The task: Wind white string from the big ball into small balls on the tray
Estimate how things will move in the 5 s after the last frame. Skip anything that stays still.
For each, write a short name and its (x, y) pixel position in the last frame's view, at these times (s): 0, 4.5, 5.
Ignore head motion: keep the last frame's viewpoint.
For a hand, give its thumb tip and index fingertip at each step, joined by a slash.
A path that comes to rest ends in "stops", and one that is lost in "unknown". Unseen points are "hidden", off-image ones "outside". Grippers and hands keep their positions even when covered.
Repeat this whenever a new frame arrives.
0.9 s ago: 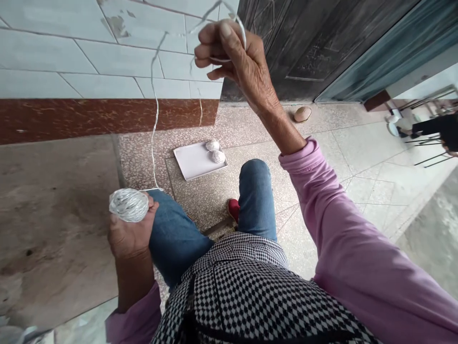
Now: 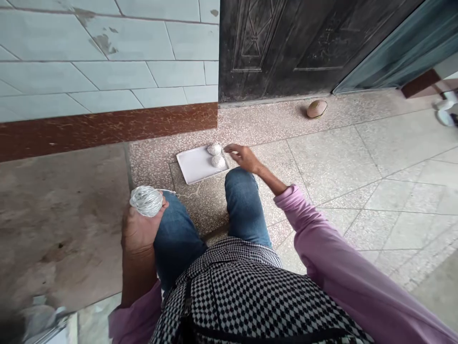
big ball of white string: (146, 201) (138, 181) (139, 180)
left hand: (132, 204)/(146, 193) (126, 171)/(138, 175) (126, 171)/(139, 175)

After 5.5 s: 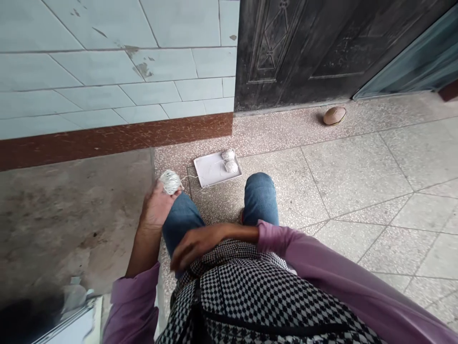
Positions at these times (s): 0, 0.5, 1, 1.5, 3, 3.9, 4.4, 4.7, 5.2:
big ball of white string: (170, 182) (206, 183) (206, 184) (214, 190) (190, 180) (215, 192) (208, 185) (216, 190) (209, 186)
left hand: (162, 176)/(166, 177) (203, 180)/(203, 177) (210, 184)/(203, 180) (213, 193)/(210, 183) (191, 178)/(185, 178) (216, 195)/(218, 188) (209, 188)/(202, 180) (221, 194)/(216, 185) (213, 189)/(204, 181)
right hand: (177, 258)/(180, 253) (203, 187)/(205, 189) (212, 202)/(219, 209) (210, 183)/(222, 194) (221, 170)/(216, 169) (213, 178)/(227, 189) (208, 201)/(217, 209) (213, 182)/(221, 189) (207, 202)/(217, 213)

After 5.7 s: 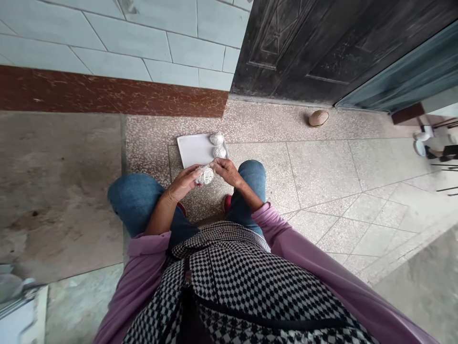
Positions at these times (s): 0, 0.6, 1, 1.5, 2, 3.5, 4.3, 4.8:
big ball of white string: (205, 175) (107, 136) (18, 158) outside (27, 156) (199, 168) (203, 170) (199, 170)
left hand: (204, 171)/(204, 172) (90, 132)/(104, 138) outside/(30, 160) (16, 134)/(25, 143) (11, 143)/(48, 150) (198, 168)/(196, 166) (203, 177)/(201, 162) (205, 177)/(198, 165)
right hand: (201, 158)/(214, 171) (197, 185)/(205, 195) (238, 157)/(241, 161) (271, 139)/(275, 145) (270, 150)/(269, 150) unknown

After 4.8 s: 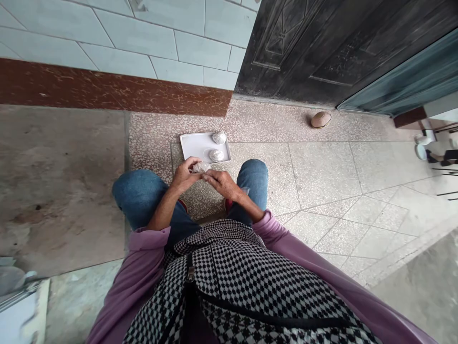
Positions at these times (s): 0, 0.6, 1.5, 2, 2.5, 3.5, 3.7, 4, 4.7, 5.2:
big ball of white string: (201, 168) (200, 164) (208, 174) (206, 171) (195, 170) (192, 196) (190, 192) (186, 185) (143, 177) (82, 184)
left hand: (208, 175)/(201, 163) (205, 168)/(195, 159) (211, 171)/(213, 171) (210, 173)/(209, 168) (198, 175)/(199, 167) (192, 188)/(190, 196) unknown
right hand: (200, 177)/(207, 184) (200, 183)/(204, 191) (203, 166)/(218, 176) (212, 173)/(219, 175) (227, 167)/(237, 174) (191, 188)/(200, 189) (193, 184)/(208, 190) (195, 182)/(208, 191) (216, 177)/(224, 182) (259, 167)/(265, 173)

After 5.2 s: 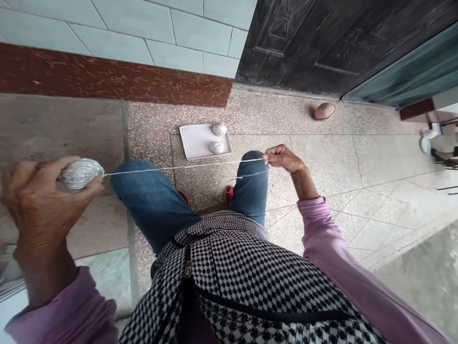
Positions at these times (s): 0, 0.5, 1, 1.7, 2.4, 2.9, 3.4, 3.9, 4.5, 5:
big ball of white string: (81, 174) (122, 180) (121, 181) (123, 180) (127, 180) (138, 185) (187, 205) (187, 195) (203, 166) (210, 174)
left hand: (101, 174)/(82, 162) (135, 179)/(124, 167) (134, 178)/(122, 166) (136, 178)/(126, 168) (140, 177)/(130, 167) (145, 184)/(142, 173) (186, 206)/(194, 197) (188, 193)/(190, 187) (207, 171)/(196, 162) (209, 179)/(209, 164)
right hand: (260, 158)/(266, 164) (280, 143)/(284, 148) (192, 183)/(188, 183) (199, 173)/(209, 179) (219, 168)/(220, 178) (248, 126)/(262, 141) unknown

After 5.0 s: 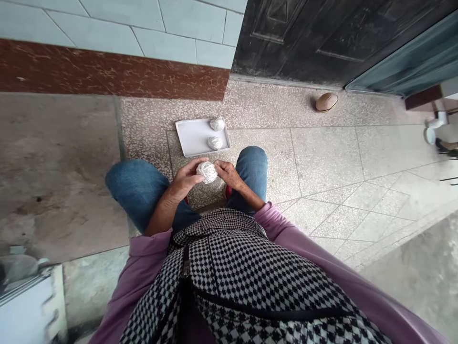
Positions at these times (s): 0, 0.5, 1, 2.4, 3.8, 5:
big ball of white string: (207, 172) (199, 166) (201, 169) (187, 164) (134, 157) (209, 164)
left hand: (206, 177)/(206, 161) (204, 171)/(192, 161) (200, 173)/(199, 160) (182, 164)/(186, 160) (107, 160)/(131, 146) (207, 164)/(207, 154)
right hand: (205, 162)/(216, 173) (197, 179)/(209, 185) (199, 160)/(213, 175) (202, 157)/(211, 165) (220, 129)/(223, 143) (253, 152)/(249, 146)

